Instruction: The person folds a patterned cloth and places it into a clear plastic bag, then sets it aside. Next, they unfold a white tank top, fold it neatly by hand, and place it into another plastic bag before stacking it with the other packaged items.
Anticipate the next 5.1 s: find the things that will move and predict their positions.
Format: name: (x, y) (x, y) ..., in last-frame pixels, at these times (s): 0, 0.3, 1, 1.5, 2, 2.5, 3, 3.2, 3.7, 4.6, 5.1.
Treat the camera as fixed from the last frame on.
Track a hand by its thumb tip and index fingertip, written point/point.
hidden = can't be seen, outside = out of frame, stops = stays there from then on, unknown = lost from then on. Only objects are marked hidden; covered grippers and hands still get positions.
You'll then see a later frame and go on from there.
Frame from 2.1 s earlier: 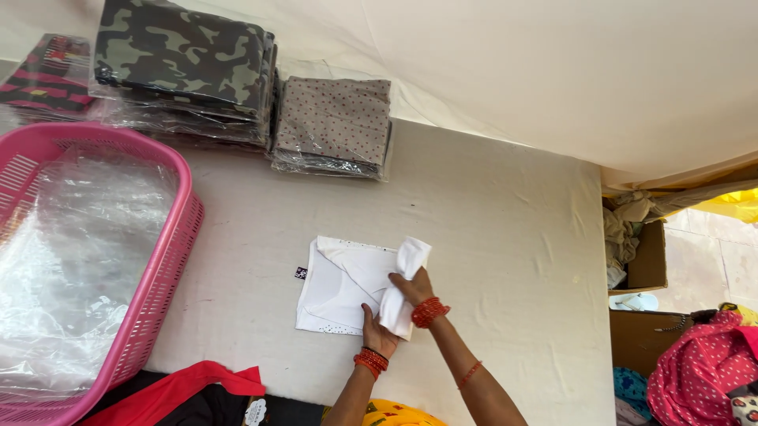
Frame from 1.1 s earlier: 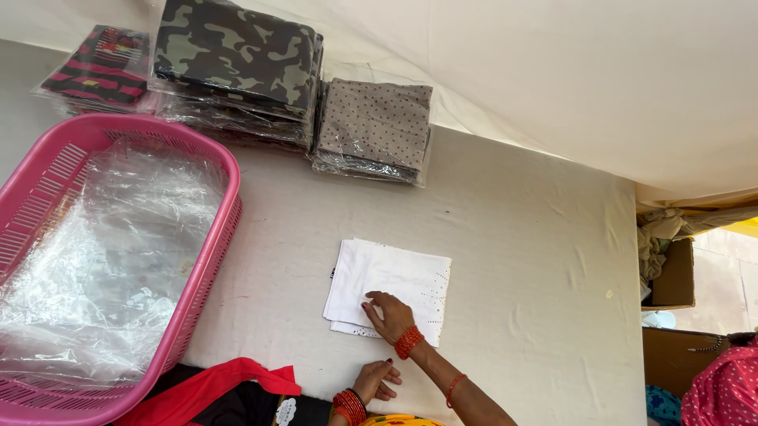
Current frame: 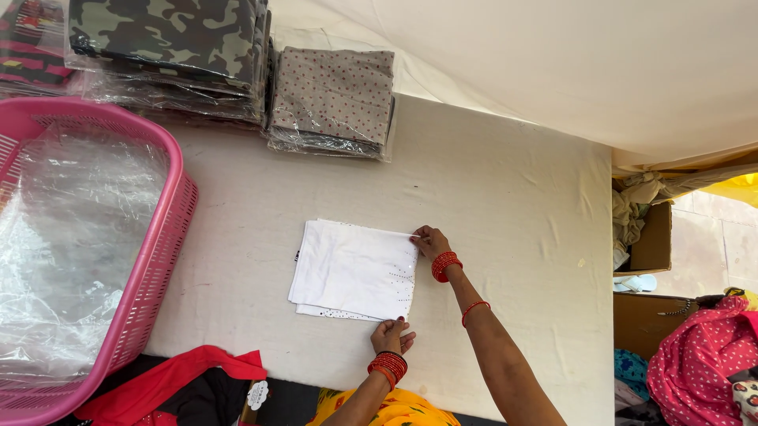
white studded top: (354, 271) (353, 271) (357, 281) (356, 286) (361, 277) (402, 266) (400, 288) (403, 289) (402, 292) (393, 299) (391, 292)
left hand: (402, 318)/(401, 323) (407, 322)/(406, 329) (364, 272)/(358, 248) (329, 242)/(324, 221) (330, 237)/(326, 227) (341, 284)/(352, 282) (317, 317)/(322, 299) (334, 315)/(330, 309) (348, 319)/(344, 296) (391, 271)/(382, 239) (394, 304)/(390, 275)
right hand: (411, 237)/(415, 237) (413, 239)/(416, 240) (368, 280)/(375, 252) (394, 266)/(422, 248) (411, 259)/(422, 259) (460, 313)/(453, 306) (468, 344)/(454, 334) (446, 325)/(445, 306) (420, 324)/(439, 298) (424, 280)/(456, 263) (402, 298)/(423, 275)

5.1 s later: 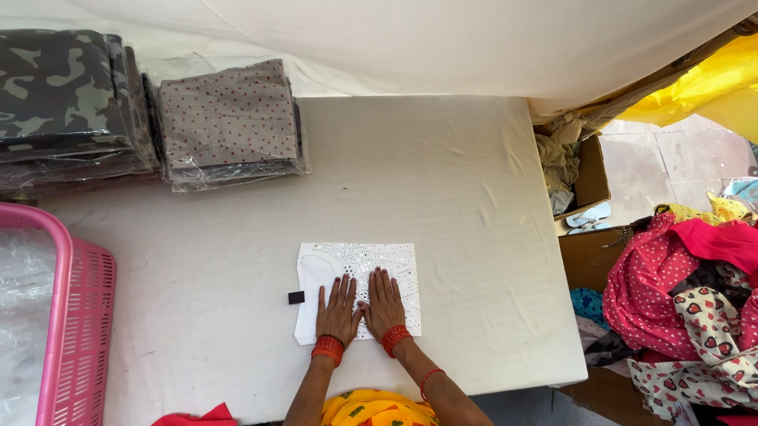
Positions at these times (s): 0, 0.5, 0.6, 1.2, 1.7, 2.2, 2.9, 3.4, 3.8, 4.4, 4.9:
white studded top: (358, 292) (363, 294) (361, 289) (370, 291) (384, 288) stops
clear plastic bag: hidden hidden hidden hidden hidden hidden hidden outside (294, 297) (297, 312) (298, 319)
left hand: (361, 306)/(350, 278) (333, 316)/(316, 294) (320, 322)/(294, 307) (338, 328)/(319, 318) (241, 339)/(236, 333) (68, 312)/(34, 307) (83, 320)/(80, 314) (101, 302)/(99, 293) (296, 322)/(301, 315) (362, 356)/(365, 345) (371, 369)/(365, 349)
right hand: (366, 298)/(382, 270) (395, 312)/(415, 285) (401, 303)/(428, 280) (418, 294)/(427, 285) (458, 291)/(455, 288) (466, 307)/(463, 303) (460, 331)/(458, 327) (460, 326)/(458, 322) (440, 338)/(438, 333) (386, 329)/(387, 329) (389, 324)/(374, 331)

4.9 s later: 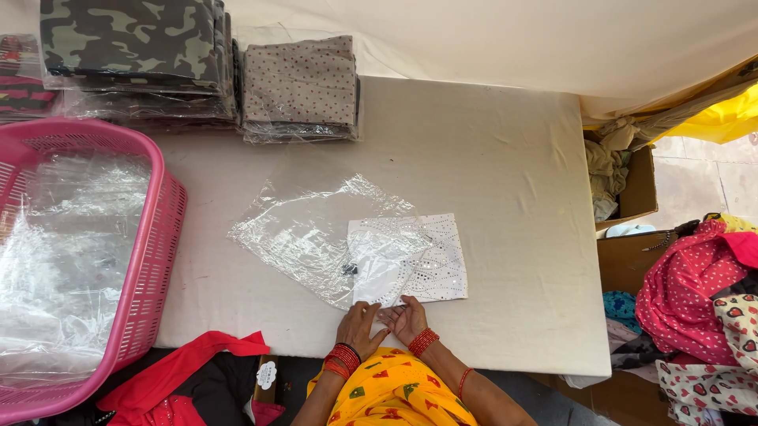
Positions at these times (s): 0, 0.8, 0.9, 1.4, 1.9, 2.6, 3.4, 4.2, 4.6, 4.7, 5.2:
white studded top: (407, 259) (415, 291) (416, 294) (421, 295) (411, 259) (372, 258) (369, 233) (399, 273) (415, 262) (422, 262) (431, 266)
clear plastic bag: (329, 240) (285, 213) (290, 213) (284, 210) (284, 210) (284, 210) (284, 210) (216, 156) (280, 214) (281, 216) (254, 216)
left hand: (384, 328)/(381, 308) (348, 293)/(340, 288) (354, 293)/(342, 287) (380, 309)/(373, 300) (377, 279)/(375, 252) (361, 300)/(340, 290) (374, 280)/(375, 275) (296, 141)/(296, 140) (351, 261)/(352, 248) (348, 272)/(355, 261) (314, 211)/(321, 177)
right hand: (405, 292)/(390, 298) (419, 332)/(419, 327) (424, 334)/(424, 327) (427, 328)/(439, 312) (438, 266)/(442, 239) (406, 270)/(417, 247) (388, 269)/(390, 260) (427, 314)/(424, 302) (457, 297)/(451, 283) (466, 297)/(461, 284) (475, 296)/(468, 284)

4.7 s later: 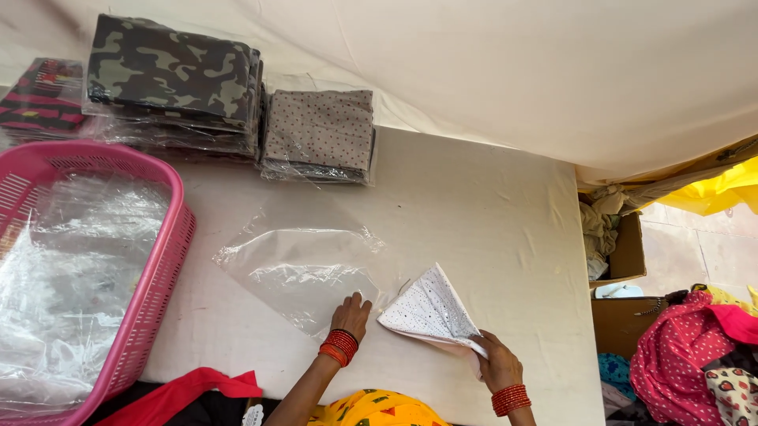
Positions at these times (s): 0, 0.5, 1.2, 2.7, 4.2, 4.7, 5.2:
white studded top: (431, 311) (442, 318) (442, 318) (515, 302) (434, 319) (430, 325) (405, 322)
clear plastic bag: (303, 258) (290, 260) (275, 311) (345, 291) (353, 278) (365, 278) (390, 299)
left hand: (358, 317)/(366, 306) (335, 255)/(345, 223) (373, 366)/(349, 346) (385, 343)/(386, 338) (388, 311)/(389, 301) (412, 316)/(411, 296) (432, 363)/(442, 338)
right hand: (477, 351)/(472, 337) (486, 351)/(479, 339) (488, 350)/(482, 338) (570, 345)/(564, 325) (490, 359)/(482, 340) (464, 366)/(453, 348) (445, 364)/(440, 352)

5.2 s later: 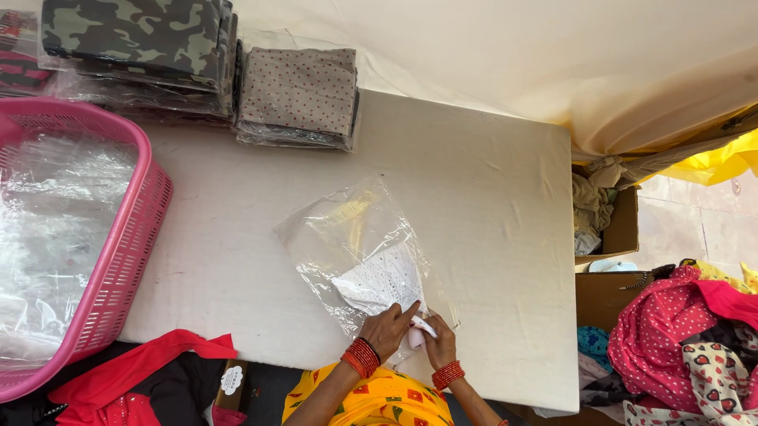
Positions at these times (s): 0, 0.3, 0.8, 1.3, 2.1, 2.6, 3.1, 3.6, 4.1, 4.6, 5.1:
white studded top: (384, 286) (359, 253) (349, 246) (361, 249) (360, 249) (360, 250) (360, 251) (345, 241) (343, 239) (343, 239) (353, 237)
left hand: (406, 326)/(416, 302) (395, 323)/(408, 295) (384, 319)/(396, 294) (381, 326)/(397, 295) (387, 328)/(398, 295) (393, 330)/(401, 300) (388, 337)/(402, 306) (391, 338)/(408, 305) (377, 317)/(377, 296) (336, 311)/(312, 308) (334, 319)/(313, 301)
right hand: (421, 328)/(417, 316) (385, 285)/(376, 271) (397, 274)/(394, 258) (405, 266)/(420, 252) (386, 248)/(408, 232) (382, 317)/(373, 305) (370, 301)/(366, 272) (352, 288)/(359, 263) (394, 286)/(393, 259) (447, 250)/(451, 239) (431, 255)/(434, 240)

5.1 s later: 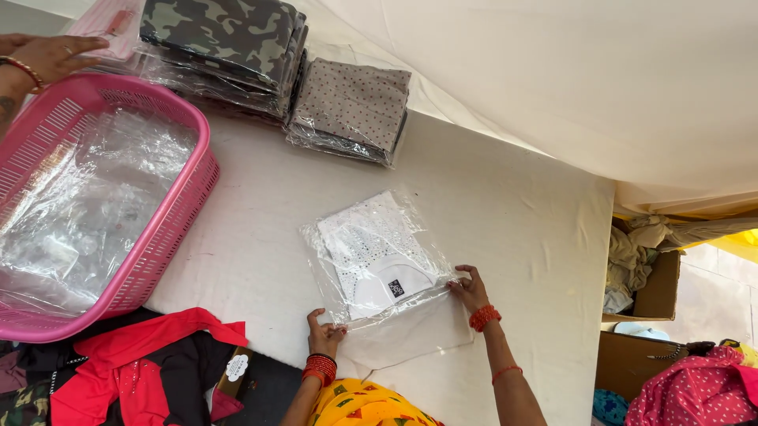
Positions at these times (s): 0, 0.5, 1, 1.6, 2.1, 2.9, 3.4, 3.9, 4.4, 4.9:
white studded top: (374, 254) (397, 264) (397, 266) (393, 259) (377, 279) (359, 300) (361, 281) (356, 284) (356, 281) (361, 287)
clear plastic bag: (385, 272) (395, 289) (394, 281) (390, 260) (377, 281) (357, 302) (363, 283) (357, 285) (356, 282) (361, 289)
left hand: (341, 332)/(325, 310) (338, 331)/(337, 298) (326, 307)/(331, 296) (319, 271)/(317, 267) (301, 287)/(300, 274) (357, 309)/(338, 280) (355, 280)/(343, 256) (323, 270)/(314, 251) (329, 320)/(307, 301) (330, 327)/(321, 309)
right hand: (449, 285)/(454, 271) (454, 333)/(458, 316) (459, 328)/(462, 309) (449, 325)/(449, 320) (392, 370)/(392, 367) (387, 289)/(396, 262) (359, 277)/(356, 253) (387, 242)/(394, 221) (417, 292)/(429, 271) (408, 273)/(416, 266)

